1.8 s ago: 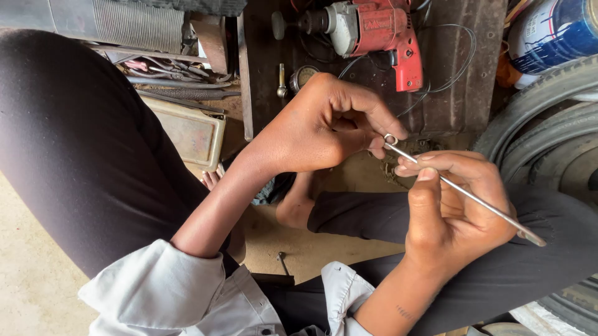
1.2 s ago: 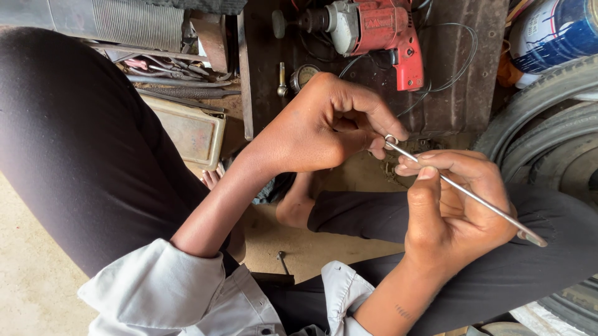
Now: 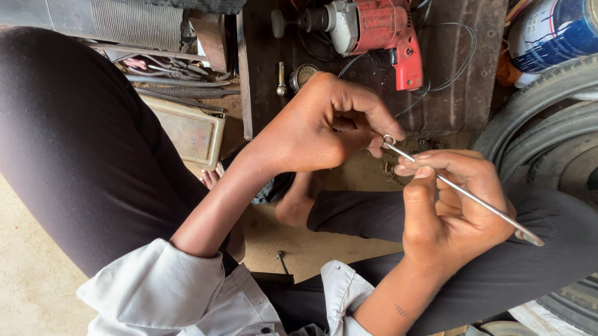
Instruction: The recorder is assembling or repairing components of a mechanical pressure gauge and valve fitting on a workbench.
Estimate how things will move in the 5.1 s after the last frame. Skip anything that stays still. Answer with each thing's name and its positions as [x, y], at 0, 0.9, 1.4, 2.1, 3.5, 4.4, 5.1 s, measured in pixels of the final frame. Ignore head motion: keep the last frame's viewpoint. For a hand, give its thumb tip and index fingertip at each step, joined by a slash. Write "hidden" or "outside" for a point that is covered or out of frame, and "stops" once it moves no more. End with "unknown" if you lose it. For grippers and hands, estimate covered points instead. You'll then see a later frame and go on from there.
thin metal rod with bent end: [463, 192] [462, 192] [463, 191] [452, 184] [428, 146] [441, 151] [457, 158]
small metal ring washer: [389, 140] [392, 136] [394, 134] [387, 130] [401, 128] [415, 119] [431, 125]
grey-green cloth rag: [265, 190] [265, 190] [265, 190] hidden hidden [261, 162] [260, 166]
left hand: [360, 138]/[395, 139] [373, 136]/[396, 134] [357, 135]/[395, 132] [373, 136]/[389, 123] [388, 136]/[403, 126] [349, 180]/[341, 175] [353, 163]/[369, 133]
right hand: [422, 163]/[433, 156] [424, 160]/[428, 160] [425, 157]/[431, 158] [418, 150]/[426, 146] [407, 133]/[399, 133] [421, 122]/[421, 130] [439, 128]/[436, 140]

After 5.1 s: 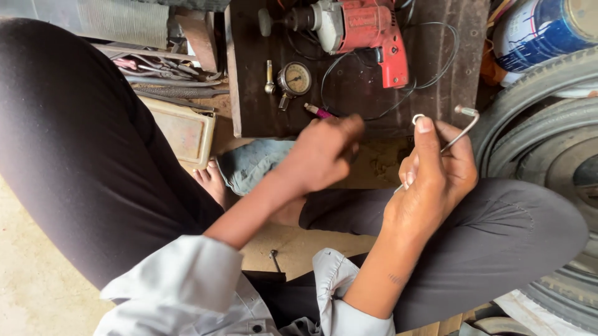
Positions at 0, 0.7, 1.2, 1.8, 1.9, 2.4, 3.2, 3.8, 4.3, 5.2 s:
thin metal rod with bent end: [444, 149] [414, 147] [408, 147] [409, 143] [413, 145] [425, 137] [411, 136] [404, 141] [413, 137] [407, 142]
small metal ring washer: [419, 119] [377, 120] [378, 122] [381, 119] [381, 120] [397, 118] [381, 118] [372, 123] [381, 124] [379, 120]
grey-green cloth rag: [254, 163] [268, 150] [318, 152] [321, 152] [324, 151] [319, 158] [321, 152] [318, 156] [237, 155] [319, 160]
left hand: [345, 159]/[360, 130] [361, 122]/[365, 115] [363, 115]/[372, 123] [358, 122]/[373, 120] [360, 120]/[368, 117] [367, 130]/[368, 140] [361, 110]/[364, 110] [361, 117]/[361, 123] [362, 133]/[367, 123] [370, 120]/[371, 116]
right hand: [426, 120]/[424, 133] [378, 126]/[393, 115] [366, 124]/[385, 111] [372, 125]/[387, 111] [376, 124]/[390, 113] [399, 122]/[401, 115] [380, 125]/[386, 111] [373, 128]/[380, 120] [386, 126]/[387, 123] [373, 130]/[386, 112]

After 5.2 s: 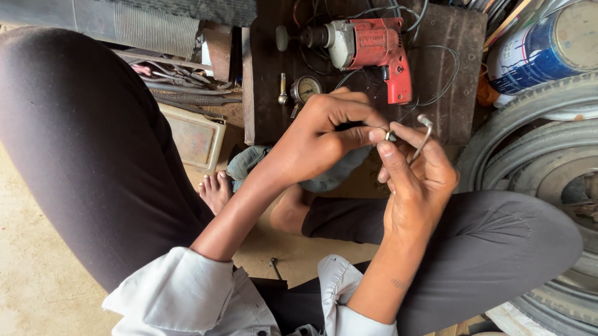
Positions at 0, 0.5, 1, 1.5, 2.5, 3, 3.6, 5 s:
thin metal rod with bent end: [414, 157] [401, 150] [425, 141] [404, 146] [416, 142] [425, 143] [440, 146] [412, 124]
small metal ring washer: [389, 135] [384, 132] [383, 136] [382, 137] [381, 138] [376, 141] [376, 145] [386, 132]
left hand: [382, 135]/[382, 131] [373, 134]/[381, 136] [375, 139]/[379, 139] [375, 139]/[377, 139] [384, 152]/[387, 137] [376, 151]/[376, 138] [375, 157]/[379, 149] [375, 143]/[372, 137]
right hand: [382, 144]/[395, 128] [373, 145]/[392, 122] [384, 146]/[392, 145] [383, 142]/[386, 141] [398, 136]/[400, 136] [409, 136]/[411, 136] [423, 141]/[425, 140] [378, 134]/[393, 126]

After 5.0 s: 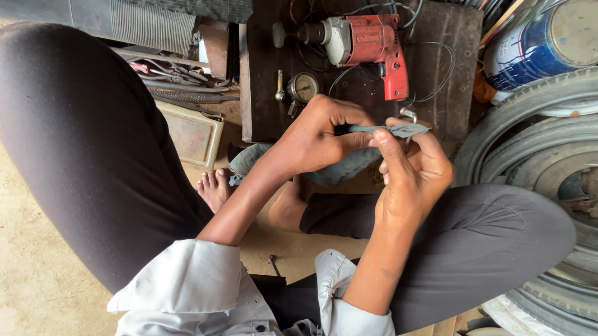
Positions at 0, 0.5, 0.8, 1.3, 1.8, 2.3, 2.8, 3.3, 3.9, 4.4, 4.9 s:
thin metal rod with bent end: [411, 121] [422, 125] [439, 139] [415, 139] [421, 137] [445, 149] [405, 125] [443, 138] [429, 129] [418, 122] [420, 126]
small metal ring washer: [385, 130] [404, 129] [406, 137] [397, 140] [387, 143] [379, 145] [386, 149] [393, 152] [404, 139] [395, 133] hidden
grey-green cloth rag: [338, 168] [340, 168] [339, 168] [338, 168] [338, 168] [342, 171] [336, 168] [353, 180] [361, 165] stops
left hand: [374, 141]/[371, 134] [378, 145]/[371, 138] [377, 147]/[371, 139] [386, 148]/[397, 136] [378, 146]/[386, 138] [374, 154]/[380, 147] [378, 141]/[382, 138] [391, 161]/[388, 158] [390, 150]/[396, 143] [386, 142]/[383, 141] [384, 144]/[376, 145]
right hand: [377, 132]/[392, 123] [395, 134]/[406, 121] [422, 134]/[419, 136] [394, 136]/[398, 145] [403, 129]/[407, 132] [425, 138]/[423, 149] [391, 129]/[391, 133] [430, 140]/[423, 143] [431, 137]/[428, 127] [397, 132]/[410, 124] [402, 130]/[411, 127]

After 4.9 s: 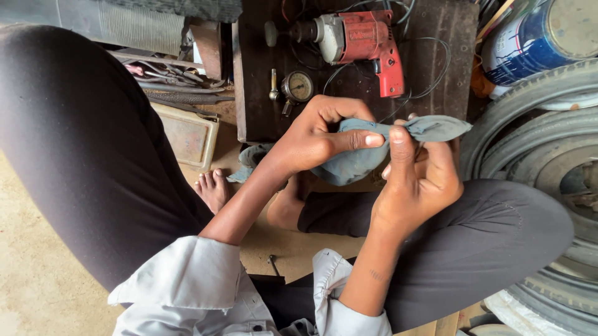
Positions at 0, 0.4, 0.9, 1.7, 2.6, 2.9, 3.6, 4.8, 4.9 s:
thin metal rod with bent end: [412, 122] [414, 125] [417, 139] [446, 152] [391, 154] [428, 137] [401, 157] [395, 145] [394, 132]
small metal ring washer: hidden hidden hidden hidden [376, 135] [372, 129] [368, 129] [370, 117] [370, 116]
grey-green cloth rag: [351, 161] [348, 160] [343, 159] [313, 134] [304, 167] stops
left hand: [378, 141]/[369, 142] [374, 141]/[367, 139] [367, 145]/[364, 141] [338, 112]/[330, 109] [366, 129]/[366, 135] [358, 123]/[364, 125] [366, 123]/[366, 134] [286, 67]/[286, 73] [297, 83]/[293, 81]
right hand: [395, 126]/[404, 124] [380, 140]/[394, 133] [381, 145]/[395, 137] [419, 148]/[434, 140] [361, 137]/[381, 124] [408, 137]/[409, 140] [360, 138]/[380, 120] [388, 120]/[385, 120] [373, 119]/[371, 117]

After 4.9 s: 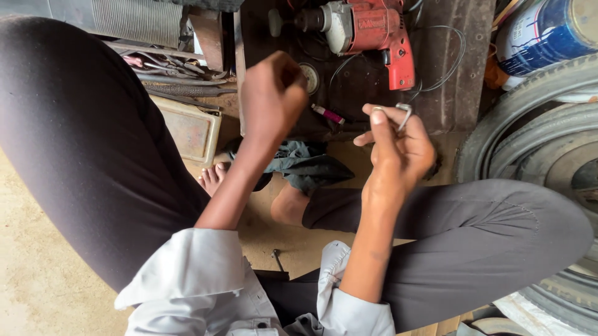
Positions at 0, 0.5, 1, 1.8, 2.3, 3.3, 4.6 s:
thin metal rod with bent end: [402, 126] [362, 115] [328, 105] [310, 126] [310, 126] [310, 126] hidden
grey-green cloth rag: [302, 163] [302, 163] [302, 163] [302, 163] [302, 163] [297, 179] [286, 166]
brass air chuck fitting: [276, 78] [276, 78] [277, 75] [279, 71] [326, 81] [307, 104] [320, 87]
left hand: [299, 74]/[295, 73] [361, 114]/[353, 121] [301, 58]/[301, 64] [267, 87]/[266, 86] [305, 75]/[326, 85] [326, 81]/[342, 100] [337, 99]/[345, 83]
right hand: [380, 113]/[378, 111] [325, 128]/[327, 128] [326, 120]/[330, 120] [322, 109]/[325, 105] [356, 111]/[346, 105] [259, 178]/[261, 175] [333, 118]/[327, 120]

